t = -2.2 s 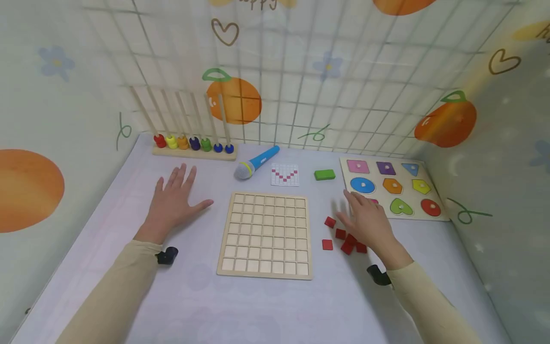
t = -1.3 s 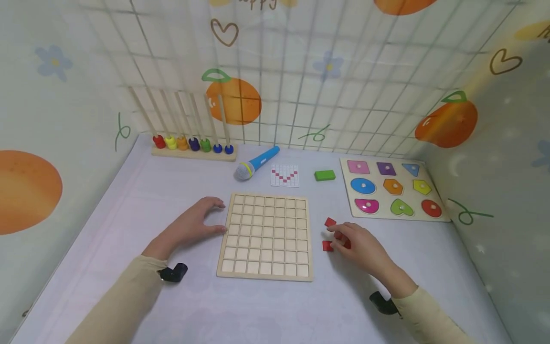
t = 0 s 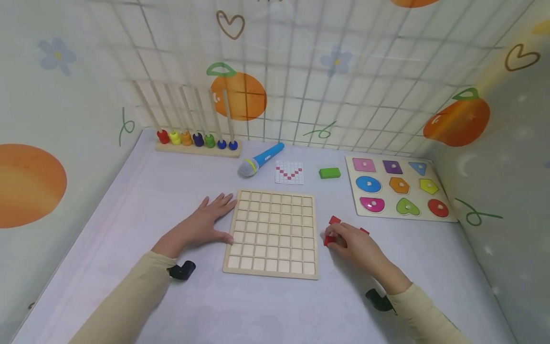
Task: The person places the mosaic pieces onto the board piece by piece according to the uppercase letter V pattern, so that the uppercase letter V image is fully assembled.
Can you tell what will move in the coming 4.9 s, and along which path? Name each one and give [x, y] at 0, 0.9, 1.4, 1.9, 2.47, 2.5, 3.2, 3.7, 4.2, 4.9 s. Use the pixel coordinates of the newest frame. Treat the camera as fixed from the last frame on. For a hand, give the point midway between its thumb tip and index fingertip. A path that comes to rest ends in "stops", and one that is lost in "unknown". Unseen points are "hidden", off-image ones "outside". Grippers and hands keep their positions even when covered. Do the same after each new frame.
red square mosaic tile: [328, 240] [321, 232] [309, 233] [291, 236] [278, 247] stops
right hand: [325, 243] [317, 233] [305, 234] [288, 237] [275, 247] [274, 248] [272, 251] [272, 252] [271, 250] [281, 246]

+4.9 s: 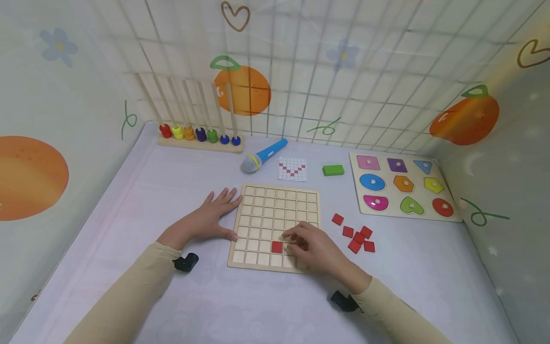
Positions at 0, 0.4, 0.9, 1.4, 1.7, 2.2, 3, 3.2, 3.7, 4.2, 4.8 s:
red square mosaic tile: [338, 219] [338, 219] [337, 219] [337, 219] [337, 219] [337, 219] [333, 217] [329, 217] [316, 223] [298, 229] [276, 232]
right hand: [283, 243] [299, 237] [325, 221] [335, 218] [335, 219] [335, 220] [331, 217] [328, 217] [315, 223] [296, 230] [274, 233]

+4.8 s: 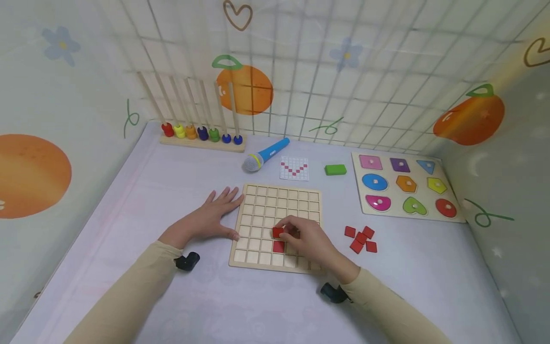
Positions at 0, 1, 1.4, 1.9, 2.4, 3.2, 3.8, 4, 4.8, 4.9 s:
right hand: [276, 233] [266, 233] [265, 233] [265, 233] [264, 232] [283, 231] [311, 229] [323, 228] [345, 230] [344, 230]

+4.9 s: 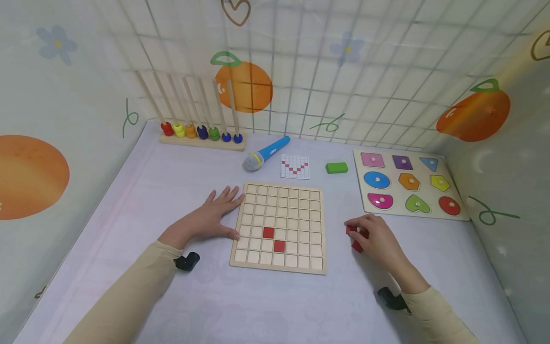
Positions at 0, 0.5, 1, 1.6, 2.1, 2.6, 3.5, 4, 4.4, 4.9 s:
red square mosaic tile: [351, 229] [340, 229] [340, 229] [336, 228] [330, 224] [320, 223] [288, 221] [272, 219] [265, 221] [260, 219]
right hand: [346, 229] [335, 229] [336, 231] [334, 228] [328, 224] [318, 223] [286, 221] [270, 219] [263, 220] [258, 219]

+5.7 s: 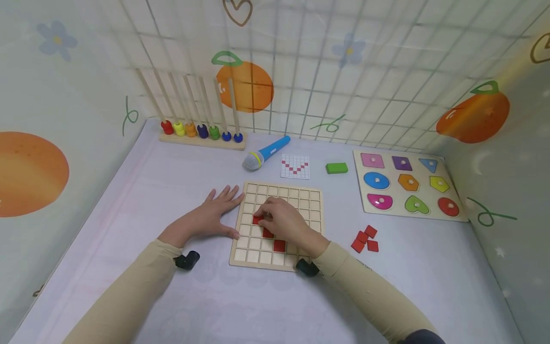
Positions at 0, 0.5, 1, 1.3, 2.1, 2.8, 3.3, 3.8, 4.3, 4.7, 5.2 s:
red square mosaic tile: [358, 246] [358, 246] [358, 246] [358, 246] [358, 246] hidden hidden [356, 247] [355, 245] [346, 240] [337, 232]
right hand: [255, 220] [255, 220] [258, 217] [262, 217] [285, 224] [314, 228] [336, 231] [352, 240] [354, 247] [345, 242] [335, 233]

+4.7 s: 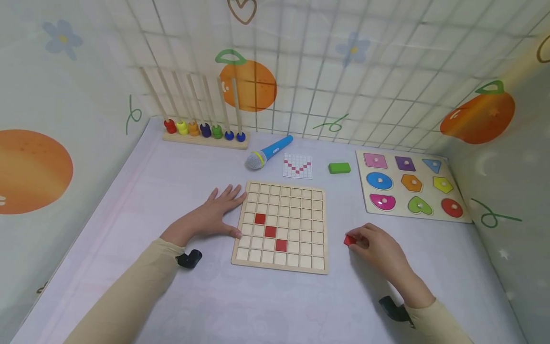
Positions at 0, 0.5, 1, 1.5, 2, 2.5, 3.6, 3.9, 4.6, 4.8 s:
red square mosaic tile: [349, 240] [339, 232] [339, 232] [337, 230] [333, 223] [323, 218] [294, 212] [284, 209] [263, 205] [258, 206]
right hand: [347, 242] [338, 233] [337, 234] [334, 231] [332, 223] [322, 218] [293, 212] [283, 209] [261, 205] [257, 205]

